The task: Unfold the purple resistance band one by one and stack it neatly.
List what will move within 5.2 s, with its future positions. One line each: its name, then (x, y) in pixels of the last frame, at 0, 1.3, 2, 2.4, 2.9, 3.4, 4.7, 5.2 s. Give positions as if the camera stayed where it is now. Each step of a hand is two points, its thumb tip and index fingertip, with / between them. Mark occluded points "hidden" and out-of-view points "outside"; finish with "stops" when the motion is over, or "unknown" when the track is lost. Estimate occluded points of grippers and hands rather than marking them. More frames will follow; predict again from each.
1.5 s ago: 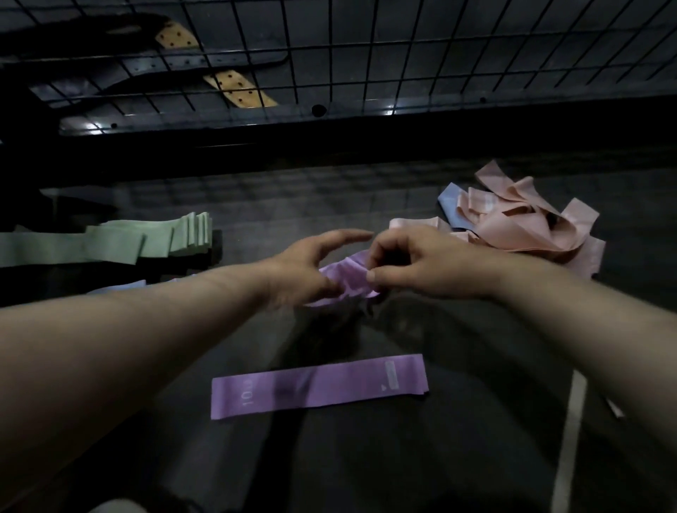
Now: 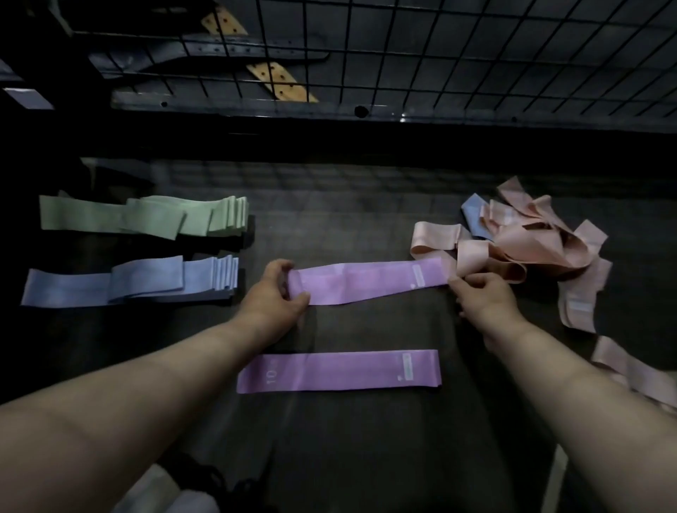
purple resistance band: (368, 280) (361, 295) (336, 359) (339, 368) (339, 368) (345, 367) (344, 376) (344, 376)
pink resistance band: (446, 243) (446, 243) (446, 243) (446, 243) (446, 243) (446, 243) (446, 243) (478, 278)
left hand: (305, 290)/(293, 264) (287, 279)/(289, 296) (243, 357)/(242, 367) (254, 377)/(239, 371) (277, 392)/(275, 360) (270, 396)/(269, 356) (394, 292)/(385, 268) (446, 305)/(456, 274)
right hand: (449, 274)/(454, 279) (439, 290)/(445, 292) (434, 351)/(440, 355) (434, 362)/(443, 353) (405, 376)/(391, 343) (422, 361)/(429, 335) (484, 260)/(459, 228) (500, 333)/(475, 311)

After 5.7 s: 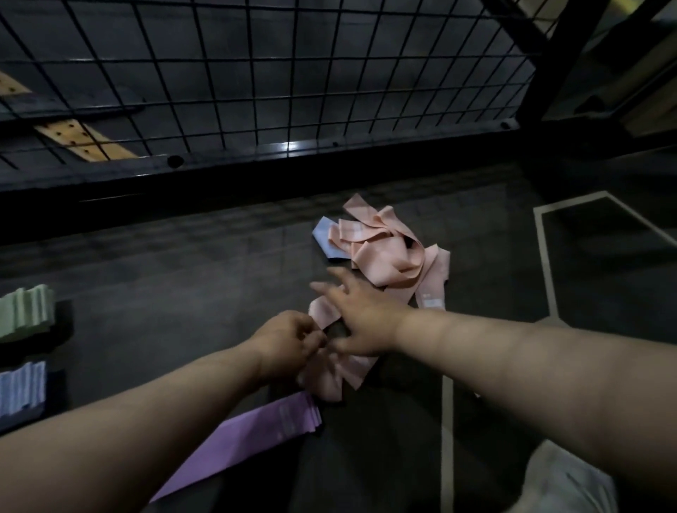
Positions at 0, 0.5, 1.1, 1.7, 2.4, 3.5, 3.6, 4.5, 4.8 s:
blue resistance band: (326, 237) (326, 237) (326, 237) (326, 237) (324, 229) (278, 310) (276, 308) (213, 376) (161, 384)
pink resistance band: (332, 360) (376, 329) (443, 289) (443, 289) (443, 289) (443, 289) (443, 289) (443, 289) hidden
pink resistance band: (358, 224) (358, 224) (358, 224) (358, 224) (358, 224) (320, 258) (318, 259) (301, 265) (301, 265)
tangled pile of pink bands: (396, 258) (396, 258) (396, 258) (396, 258) (396, 258) (412, 267) (416, 264) (384, 274) (384, 274)
left hand: (321, 332)/(319, 342) (322, 351)/(327, 343) (297, 346)/(303, 341) (273, 390)/(276, 378) (265, 384)/(272, 373) (237, 336)/(242, 334) (238, 342)/(237, 335) (143, 426)/(138, 405) (42, 442)/(33, 450)
right hand: (329, 344)/(312, 284) (395, 311)/(385, 298) (338, 291)/(326, 263) (294, 389)/(316, 366) (337, 265)/(328, 237) (323, 309)/(322, 293) (349, 298)/(345, 281) (292, 328)/(296, 318) (267, 345)/(270, 336)

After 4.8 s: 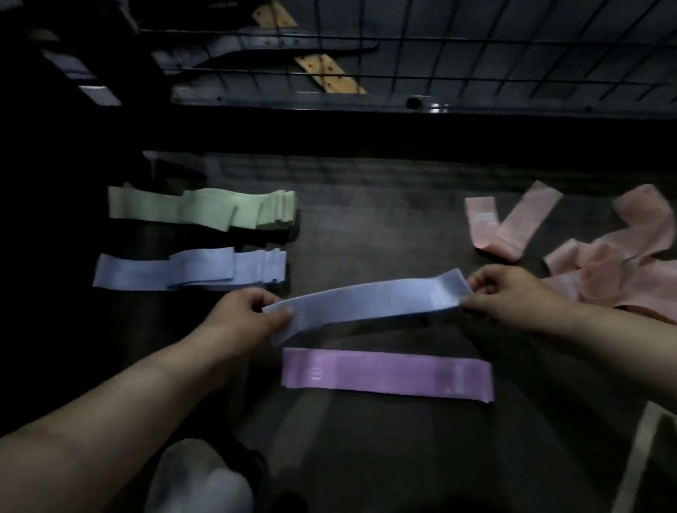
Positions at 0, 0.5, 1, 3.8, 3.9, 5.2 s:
blue resistance band: (368, 301) (286, 323) (279, 325) (257, 330) stops
stack of folded blue bands: (212, 268) (212, 268) (212, 268) (226, 267) (223, 267) (250, 270)
left hand: (291, 311)/(286, 314) (193, 324)/(195, 325) (189, 324)/(188, 318) (135, 276)/(139, 283) (125, 268)/(130, 278) (215, 268)/(196, 257)
right hand: (461, 303)/(468, 296) (376, 319)/(379, 314) (360, 317)/(373, 330) (251, 308)/(235, 264) (249, 309)/(235, 265) (266, 272)/(290, 266)

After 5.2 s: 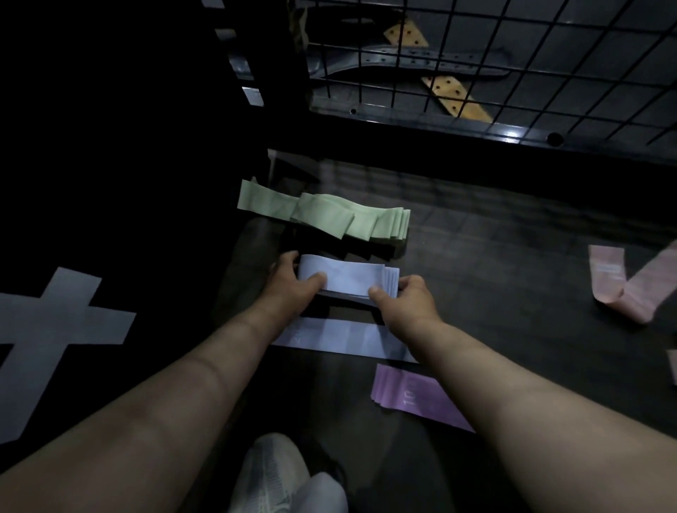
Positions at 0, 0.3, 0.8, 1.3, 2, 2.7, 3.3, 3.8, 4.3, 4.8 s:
blue resistance band: (351, 337) (351, 337) (351, 337) (351, 337) (351, 337) (351, 337) (348, 337) (394, 328) (388, 331) (409, 346)
stack of folded blue bands: (348, 278) (348, 288) (366, 298) (362, 297) (406, 330) (415, 344) (414, 344) (422, 344) (450, 347) (421, 347)
left hand: (328, 274)/(301, 257) (322, 306)/(314, 274) (348, 314)/(349, 287) (332, 322)/(334, 277) (390, 317)/(374, 309) (394, 325)/(367, 310) (286, 332)/(268, 329) (405, 336)/(394, 340) (451, 347)/(442, 343) (376, 333)/(367, 301)
right hand: (373, 285)/(393, 283) (369, 299)/(384, 282) (397, 317)/(392, 269) (389, 316)/(392, 261) (430, 338)/(434, 334) (434, 345)/(447, 341) (434, 345)/(446, 341) (432, 344)/(444, 342) (457, 341)/(451, 342) (439, 342)/(460, 342)

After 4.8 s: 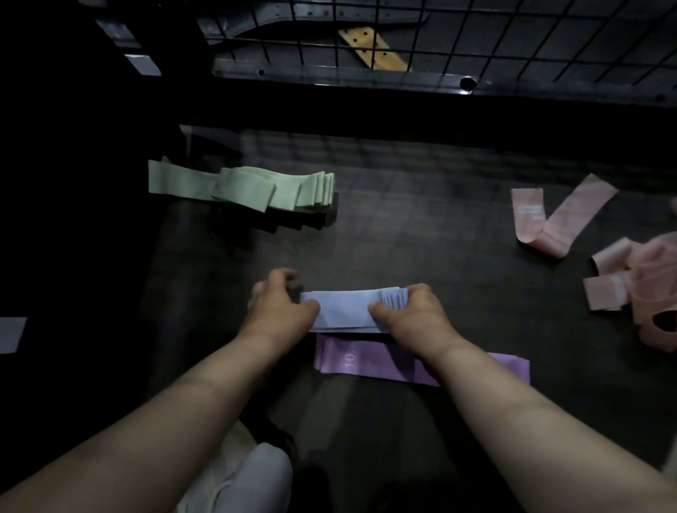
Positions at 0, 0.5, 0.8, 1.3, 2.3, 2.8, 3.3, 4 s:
stack of folded blue bands: (357, 310) (352, 310) (344, 274) (350, 282) (357, 279) (355, 275) (352, 278) (355, 281)
left hand: (308, 302)/(298, 272) (326, 335)/(322, 294) (302, 312)/(311, 276) (320, 309)/(329, 279) (314, 318)/(311, 293) (322, 311)/(312, 289) (321, 308)/(328, 252) (316, 304)/(337, 263)
right hand: (372, 303)/(396, 300) (360, 306)/(379, 302) (358, 296)/(363, 261) (370, 314)/(391, 243) (373, 315)/(401, 290) (372, 308)/(405, 268) (370, 307)/(365, 238) (374, 301)/(374, 259)

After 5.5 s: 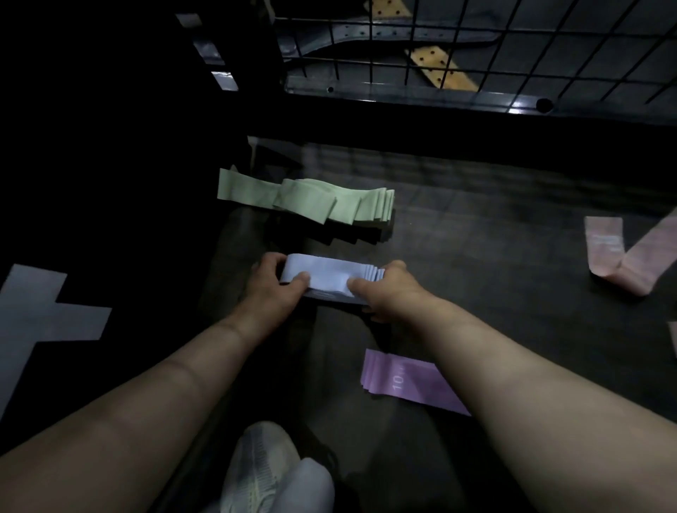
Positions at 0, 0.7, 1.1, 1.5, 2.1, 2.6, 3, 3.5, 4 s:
left hand: (306, 275)/(288, 261) (291, 291)/(293, 253) (296, 292)/(300, 252) (289, 289)/(300, 255) (312, 295)/(293, 241) (327, 297)/(312, 248) (318, 279)/(318, 245) (323, 279)/(317, 239) (332, 282)/(326, 241)
right hand: (346, 280)/(375, 276) (353, 274)/(379, 266) (349, 272)/(370, 269) (350, 274)/(373, 270) (338, 275)/(391, 260) (353, 275)/(384, 264) (355, 274)/(389, 262) (339, 276)/(389, 260) (466, 295)/(469, 282)

